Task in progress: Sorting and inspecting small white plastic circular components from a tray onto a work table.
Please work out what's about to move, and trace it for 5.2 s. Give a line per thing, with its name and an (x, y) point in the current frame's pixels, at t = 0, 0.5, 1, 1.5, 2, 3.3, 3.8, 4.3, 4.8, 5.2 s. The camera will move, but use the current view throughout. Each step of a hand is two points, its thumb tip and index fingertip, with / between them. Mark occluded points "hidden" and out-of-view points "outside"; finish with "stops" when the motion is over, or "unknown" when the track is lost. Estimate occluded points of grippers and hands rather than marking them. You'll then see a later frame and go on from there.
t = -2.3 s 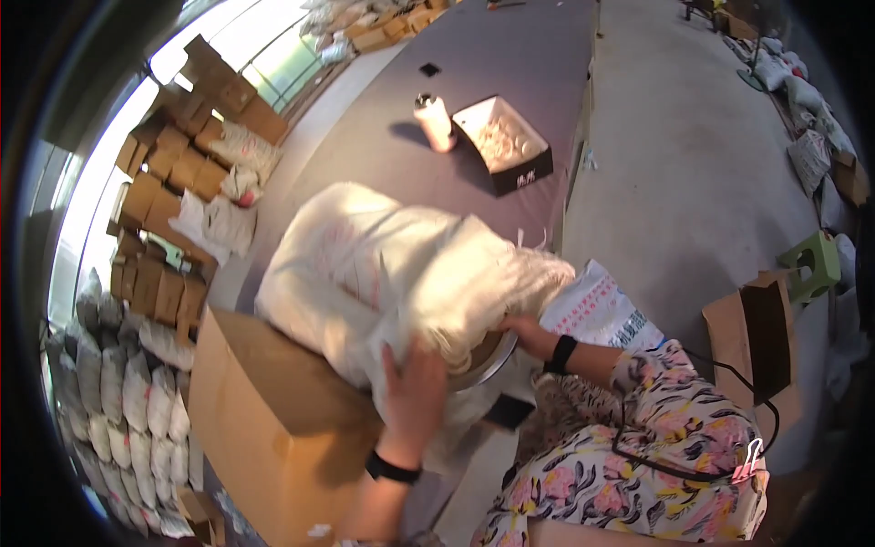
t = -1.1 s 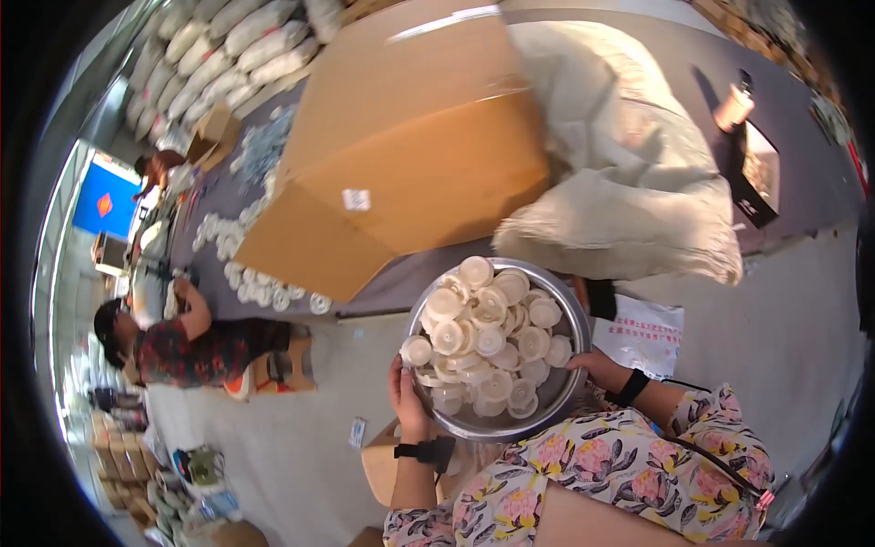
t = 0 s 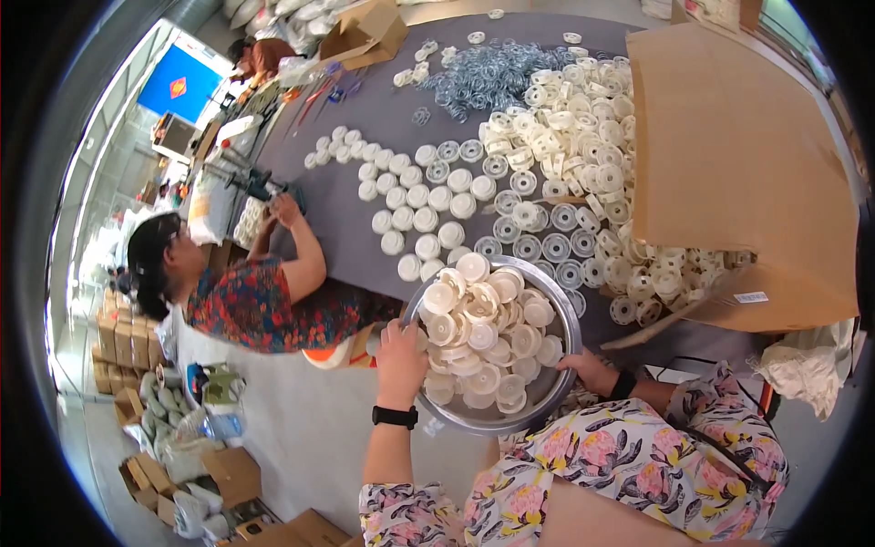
metal bowl of white plastic caps: (492, 345) (519, 299) (560, 288) (562, 288) (543, 293) (560, 293) (572, 309) (604, 317) (608, 329) (597, 336)
round white plastic cap: hidden hidden (464, 191) (477, 197) (481, 200) (481, 200) (481, 200) hidden hidden hidden
round white plastic cap: hidden hidden hidden hidden hidden (552, 198) (516, 185) (513, 187) (520, 192) (520, 192)
left hand: (421, 348)/(414, 322) (456, 272)/(462, 249) (467, 200)/(462, 182) (476, 203)/(470, 189) (518, 216)/(524, 194) (538, 204)/(548, 184) (505, 173)/(509, 168) (502, 191)/(513, 179) (548, 226)/(559, 205) (590, 305)/(599, 286)
right hand: (560, 362)/(547, 356) (561, 356)/(561, 342) (590, 355)/(590, 344) (579, 357)/(579, 347) (544, 359)/(555, 347) (560, 366)/(572, 352) (571, 380)/(580, 368) (597, 393)/(597, 384) (598, 401)/(598, 394) (582, 405)/(589, 393)

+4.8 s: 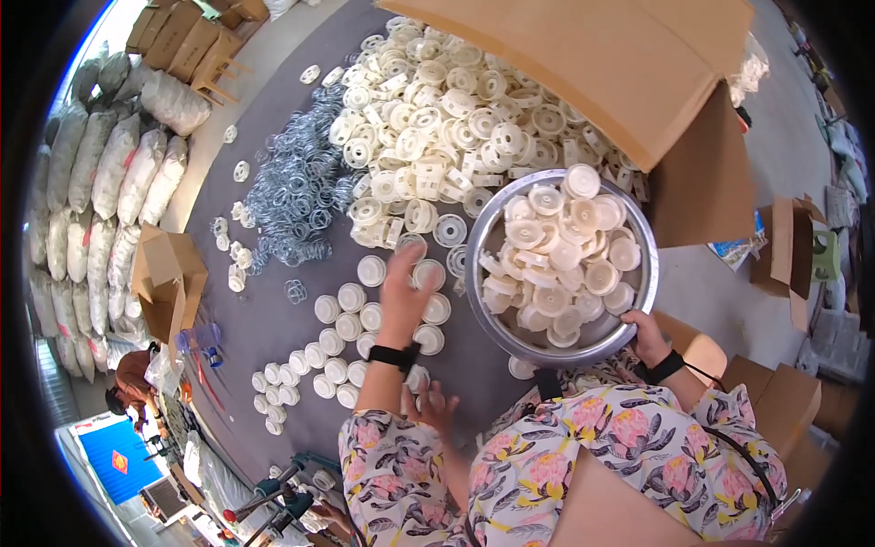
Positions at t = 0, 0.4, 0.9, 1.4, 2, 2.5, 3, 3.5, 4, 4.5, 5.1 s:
metal bowl of white plastic caps: (562, 268) (562, 283) (570, 279) (568, 275) (586, 266) (587, 270) (592, 273) (606, 273) (659, 300) (640, 284) (600, 300)
round white plastic cap: hidden hidden (552, 263) (457, 258) (413, 251) (415, 296) (424, 297) hidden hidden hidden hidden
left hand: (435, 273)/(422, 247) (542, 283)/(530, 263) (565, 277)/(551, 248) (468, 269)/(453, 247) (409, 246)/(391, 246) (424, 297)/(399, 289) (443, 295)/(420, 276) (437, 334)/(417, 314) (599, 321)/(599, 291) (537, 335)/(530, 306) (559, 325)/(554, 292)
right hand: (623, 315)/(615, 310) (618, 331)/(609, 317) (635, 314)/(624, 299) (634, 307)/(622, 298) (649, 309)/(639, 304) (649, 314)/(639, 305) (649, 323)/(639, 311) (660, 333)/(649, 319) (705, 358)/(697, 342) (696, 327)/(684, 319) (668, 321)/(652, 304)

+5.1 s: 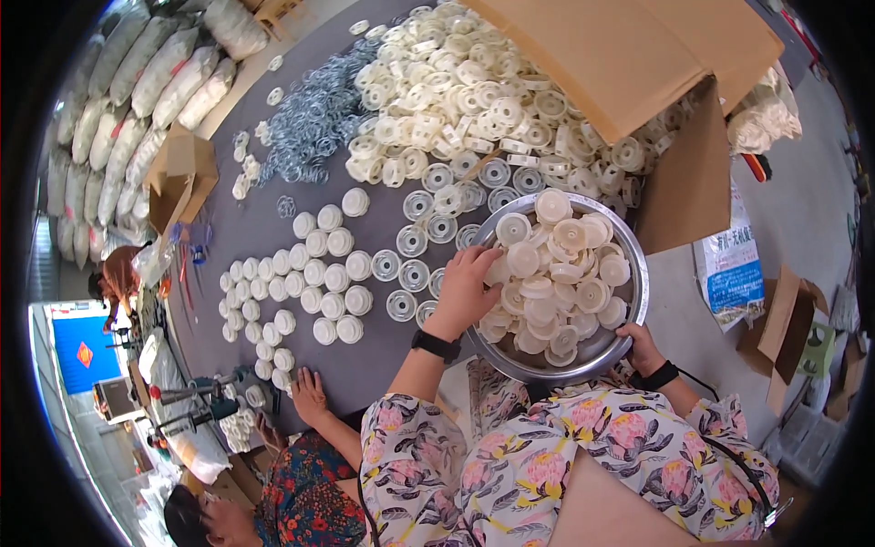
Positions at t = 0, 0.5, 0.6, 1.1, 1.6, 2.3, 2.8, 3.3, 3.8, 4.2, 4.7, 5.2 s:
round white plastic cap: (495, 269) (405, 305) stops
round white plastic cap: hidden hidden hidden (453, 265) (453, 281) stops
round white plastic cap: hidden hidden hidden hidden hidden hidden hidden hidden hidden (464, 297) (424, 272) (422, 273)
left hand: (496, 286)/(498, 249) (412, 311)/(396, 295) (416, 311)/(401, 294) (462, 271)/(447, 252) (461, 291)/(451, 271) (422, 318)/(424, 312) (452, 330)/(440, 313) (455, 328)/(443, 310) (472, 321)/(452, 300) (470, 313)/(458, 286) (429, 283)/(417, 263) (498, 298)/(494, 274)

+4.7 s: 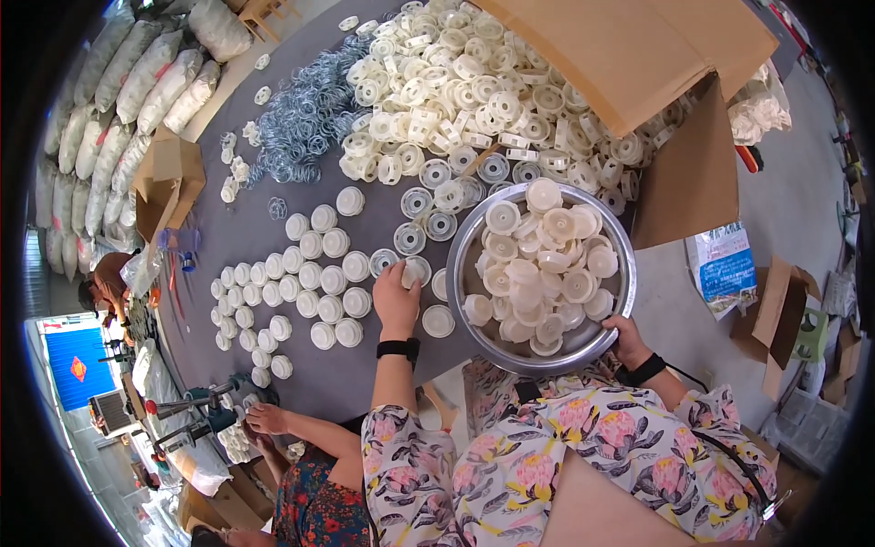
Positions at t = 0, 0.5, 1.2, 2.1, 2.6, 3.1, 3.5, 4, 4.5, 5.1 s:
round white plastic cap: hidden hidden hidden (482, 222) (406, 241) (394, 237) (369, 249) stops
round white plastic cap: hidden hidden hidden hidden hidden hidden hidden hidden (483, 227) (411, 205)
left hand: (419, 283)/(406, 263) (494, 297)/(489, 272) (378, 273)/(365, 261) (468, 244)/(485, 225) (404, 245)/(397, 234) (400, 249)/(387, 225) (374, 253)/(361, 232) (379, 239)/(365, 229) (484, 259)/(496, 236) (400, 206)/(393, 198)
right hand: (605, 321)/(595, 310) (603, 320)/(594, 306) (604, 321)/(593, 310) (594, 327)/(586, 308) (601, 325)/(593, 311) (594, 333)/(587, 321) (587, 343)/(583, 328) (586, 350)/(583, 335) (582, 335)/(576, 318) (596, 322)/(590, 306)

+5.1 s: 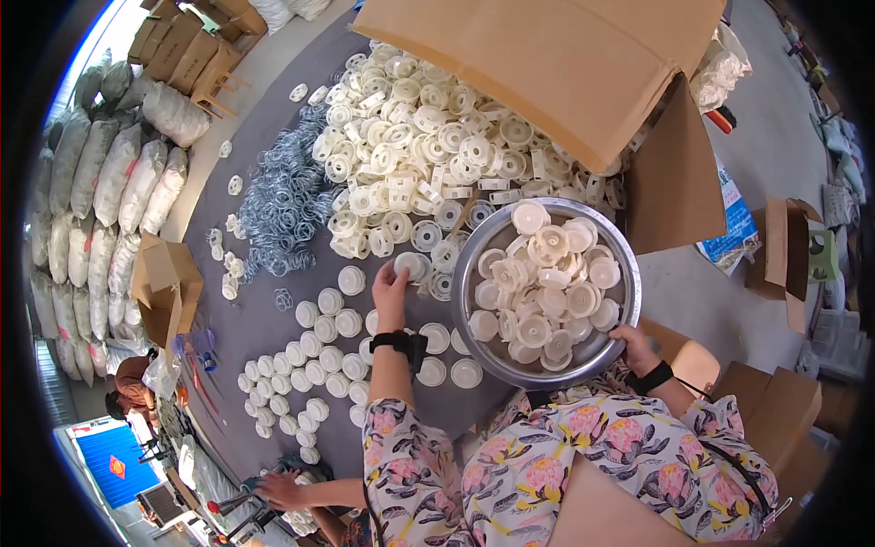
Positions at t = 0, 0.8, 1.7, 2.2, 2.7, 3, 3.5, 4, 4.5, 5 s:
metal bowl of white plastic caps: (545, 294) (542, 294) (550, 294) (569, 280) (572, 278) (572, 282) (574, 295) (588, 298) (591, 288) (586, 289)
round white plastic cap: (410, 267) (385, 292) stops
round white plastic cap: hidden hidden (447, 284) (436, 276) (441, 289) (451, 295) (414, 313) stops
round white plastic cap: hidden hidden hidden hidden hidden hidden hidden (470, 297) (449, 311) (446, 314)
left hand: (400, 270)/(391, 262) (436, 303)/(426, 284) (448, 293)/(444, 283) (449, 293)/(433, 276) (448, 292)/(433, 280) (456, 304)/(440, 280) (476, 319)/(464, 294) (483, 309)/(469, 283) (459, 318)/(446, 296) (517, 285)/(505, 269)
right hand: (611, 333)/(601, 318) (606, 337)/(598, 320) (611, 337)/(599, 325) (625, 331)/(619, 316) (627, 329)/(620, 315) (626, 333)/(619, 318) (623, 354)/(617, 340) (636, 349)/(629, 336) (647, 330)/(640, 313) (645, 323)/(636, 311)

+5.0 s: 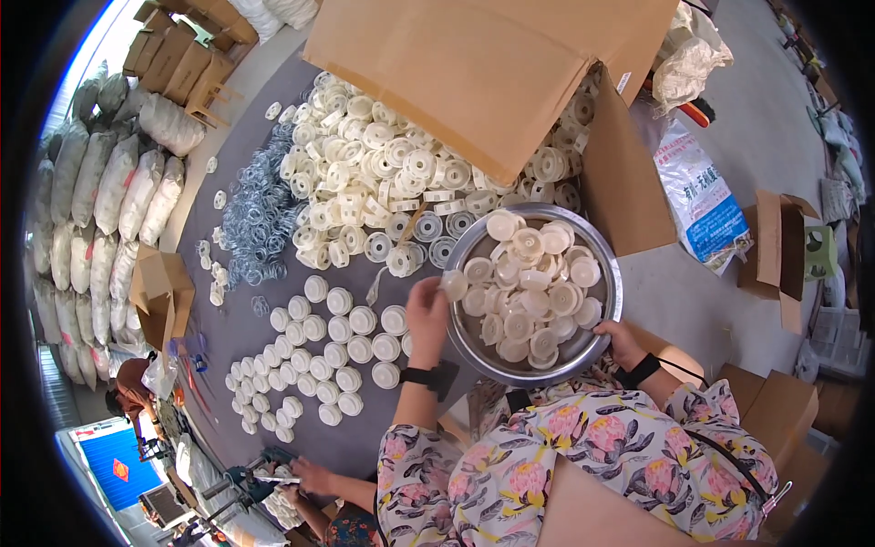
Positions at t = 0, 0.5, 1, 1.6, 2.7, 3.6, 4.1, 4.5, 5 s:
metal bowl of white plastic caps: (532, 294) (554, 280) (563, 279) (563, 278) (582, 283) (568, 286) (597, 277) (598, 279) (586, 276)
round white plastic cap: (453, 286) (433, 303) hidden hidden hidden hidden hidden hidden hidden
round white plastic cap: hidden hidden (445, 250) (444, 320) (444, 320) (444, 320) (444, 320) (444, 320) hidden
round white plastic cap: hidden hidden hidden hidden (461, 220) (455, 283) (455, 283) (455, 283) hidden
round white plastic cap: hidden hidden hidden hidden hidden hidden (468, 255) (485, 283) (481, 296)
left hand: (451, 293)/(440, 277) (425, 302)/(412, 290) (448, 262)/(435, 240) (454, 276)/(439, 260) (469, 235)/(448, 213) (516, 271)/(513, 259) (477, 250)/(460, 248) (495, 288)/(482, 269) (468, 287)/(449, 255)
right hand: (595, 329)/(587, 316) (620, 320)/(612, 300) (628, 322)/(620, 303) (627, 317)/(618, 299) (640, 328)/(632, 309) (629, 323)/(620, 310) (653, 324)/(644, 317) (653, 325)/(644, 313) (646, 318)/(637, 300)

